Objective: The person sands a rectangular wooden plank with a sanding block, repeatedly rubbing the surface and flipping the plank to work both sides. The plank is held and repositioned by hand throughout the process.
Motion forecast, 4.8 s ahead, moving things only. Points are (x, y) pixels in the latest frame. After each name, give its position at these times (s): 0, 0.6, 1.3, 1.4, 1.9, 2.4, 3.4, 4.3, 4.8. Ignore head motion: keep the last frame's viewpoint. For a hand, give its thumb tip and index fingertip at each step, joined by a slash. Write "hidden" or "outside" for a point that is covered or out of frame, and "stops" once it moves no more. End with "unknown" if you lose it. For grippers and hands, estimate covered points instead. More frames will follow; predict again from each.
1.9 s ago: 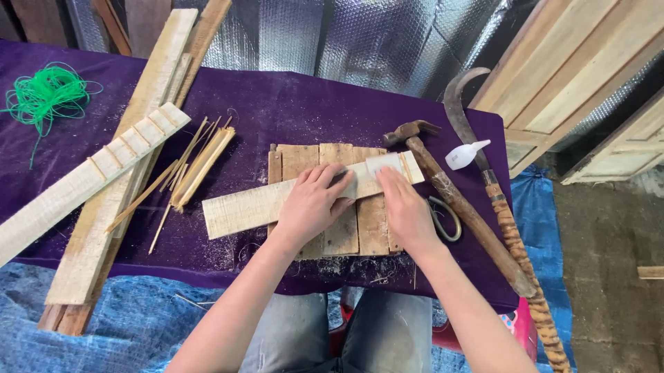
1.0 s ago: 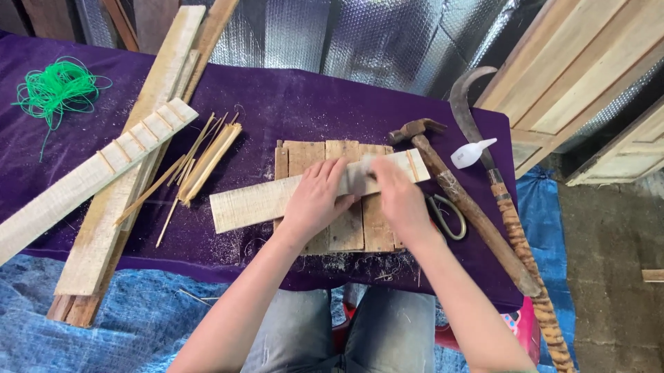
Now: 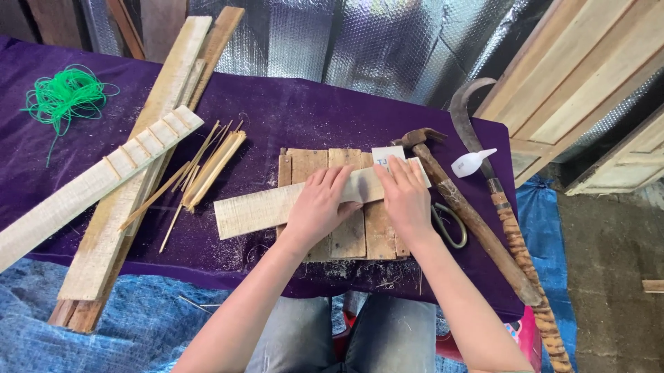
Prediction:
small brown sandpaper piece with white backing: (391, 166) (385, 178) (371, 180) (363, 196) (364, 185) (381, 200) (396, 173) (374, 209) (376, 220)
left hand: (356, 209)/(351, 169) (356, 209)/(352, 170) (355, 206)/(346, 148) (346, 209)/(344, 149) (354, 208)/(343, 146) (353, 211)/(348, 152) (359, 208)/(350, 152) (348, 215)/(345, 148) (344, 205)/(355, 164)
right hand: (384, 181)/(377, 166) (386, 191)/(373, 174) (375, 189)/(366, 174) (364, 208)/(353, 191) (371, 191)/(362, 175) (380, 206)/(367, 191) (398, 182)/(387, 166) (376, 220)/(365, 205) (389, 237)/(375, 221)

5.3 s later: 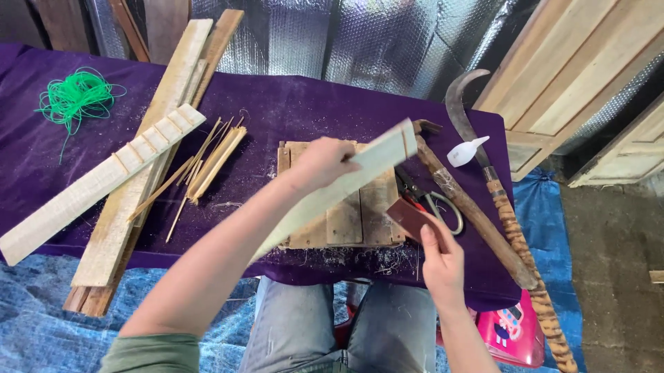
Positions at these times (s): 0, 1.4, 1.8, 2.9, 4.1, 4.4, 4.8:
pale wooden plank with a single cross strip: (327, 193) (347, 156) (324, 160) (330, 198) (328, 191) stops
small brown sandpaper piece with white backing: (413, 222) (347, 233) (406, 247) (411, 203) (266, 187) (323, 176) (295, 179)
left hand: (357, 175)/(352, 165) (331, 116)/(338, 124) (324, 118)/(329, 129) (376, 212)/(365, 171) (223, 199)/(225, 190) (219, 196)/(227, 187) (219, 194)/(227, 185)
right hand: (425, 228)/(420, 214) (366, 234)/(343, 222) (421, 256)/(405, 244) (416, 207)/(414, 197) (254, 210)/(243, 195) (303, 182)/(295, 167) (293, 194)/(272, 175)

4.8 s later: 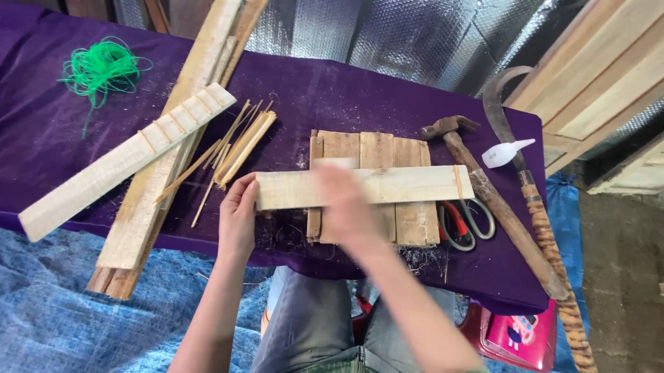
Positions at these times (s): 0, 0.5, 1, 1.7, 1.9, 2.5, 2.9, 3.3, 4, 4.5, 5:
small brown sandpaper piece with white backing: (336, 174) (293, 204) (352, 208) (362, 219) (433, 206) (348, 217) (384, 199) (377, 186) (372, 174) (351, 191) (338, 200)
left hand: (252, 184)/(259, 175) (258, 177)/(278, 171) (260, 178)/(274, 174) (262, 176)/(273, 172) (262, 177)/(274, 171) (266, 175)/(277, 165) (306, 191)/(289, 160) (374, 201)/(382, 196) (374, 193)/(383, 180) (344, 207)/(353, 197) (339, 220)/(348, 207)
right hand: (333, 190)/(312, 169) (294, 226)/(277, 203) (351, 223)/(337, 197) (359, 232)/(347, 210) (428, 210)/(422, 186) (344, 220)/(329, 203) (388, 197)/(392, 177) (418, 183)/(412, 170) (407, 189)/(400, 173) stops

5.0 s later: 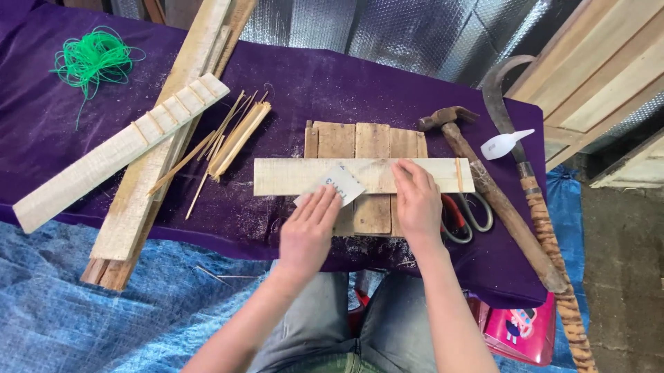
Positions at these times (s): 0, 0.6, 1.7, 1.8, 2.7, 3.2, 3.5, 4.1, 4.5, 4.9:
small brown sandpaper piece with white backing: (331, 191) (354, 174) (325, 184) (346, 192) (376, 178) (416, 170) (418, 176) (381, 200) (379, 173) (399, 164)
left hand: (331, 211)/(340, 198) (340, 189)/(350, 176) (317, 207)/(323, 187) (336, 222)/(349, 199) (332, 211)/(340, 150) (333, 199)/(336, 167) (335, 198)/(340, 169) (332, 199)/(338, 173) stops
right hand: (396, 182)/(391, 167) (397, 182)/(393, 167) (398, 181)/(393, 167) (397, 181)/(393, 166) (338, 212)/(361, 169) (415, 187)/(398, 169) (415, 196)/(398, 179) (373, 219)/(359, 201) (366, 195)/(356, 177) (395, 176)/(385, 162)

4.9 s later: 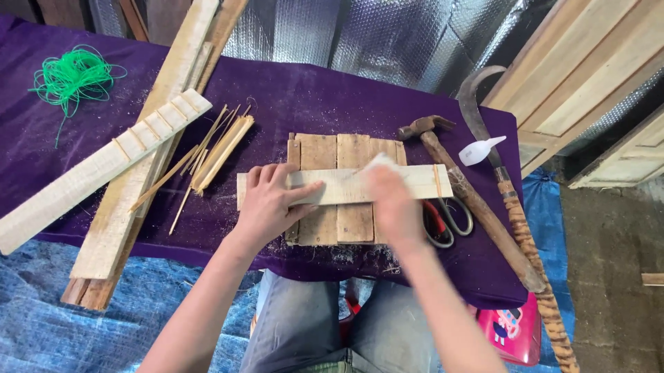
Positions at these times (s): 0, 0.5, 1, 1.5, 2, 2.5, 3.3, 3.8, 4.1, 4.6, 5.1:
pale wooden plank with a single cross strip: (344, 186) (345, 186) (346, 186) (325, 179) stops
small brown sandpaper piece with white backing: (378, 174) (400, 186) (399, 182) (380, 179) (390, 183) (388, 161) (378, 191) (377, 184) (383, 192) (385, 169) (364, 201)
left hand: (313, 209)/(319, 189) (315, 210)/(317, 191) (324, 217)/(327, 185) (334, 201)/(341, 173) (363, 193)/(360, 159) (362, 193)/(359, 161) (365, 199)/(355, 146) (372, 217)/(353, 143) (369, 224)/(352, 143) (370, 224)/(347, 140) (355, 219)/(344, 144)
right hand: (374, 186)/(365, 173) (391, 203)/(381, 189) (401, 200)/(386, 178) (380, 196)/(363, 177) (394, 195)/(375, 176) (399, 180)/(378, 162) (393, 209)/(369, 188) (395, 198)/(378, 176) (399, 208)/(377, 190) (395, 184)/(374, 166) (377, 216)/(360, 202)

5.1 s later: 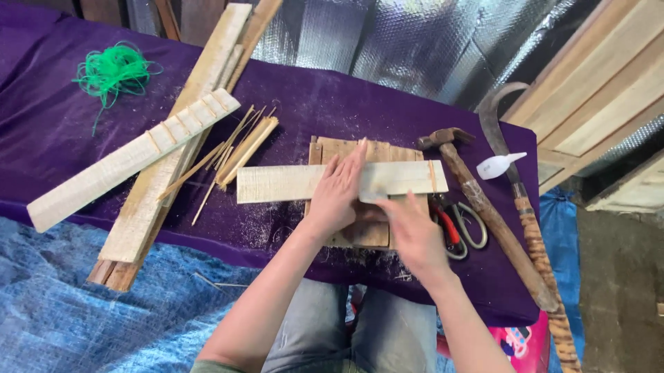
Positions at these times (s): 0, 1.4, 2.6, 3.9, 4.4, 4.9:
pale wooden plank with a single cross strip: (341, 180) (349, 178) (349, 178) (339, 201) (336, 202) (341, 199)
small brown sandpaper piece with white backing: (382, 203) (469, 274) (491, 255) (499, 254) (499, 254) (477, 267)
left hand: (370, 221)/(364, 147) (426, 265)/(433, 255) (320, 211)/(302, 175) (240, 198)/(237, 185) (226, 198)/(234, 187) (235, 201)/(240, 189)
right hand: (393, 219)/(377, 204) (473, 275)/(480, 256) (486, 250)/(500, 238) (434, 196)/(430, 195) (503, 221)/(515, 206) (458, 293)/(471, 249)

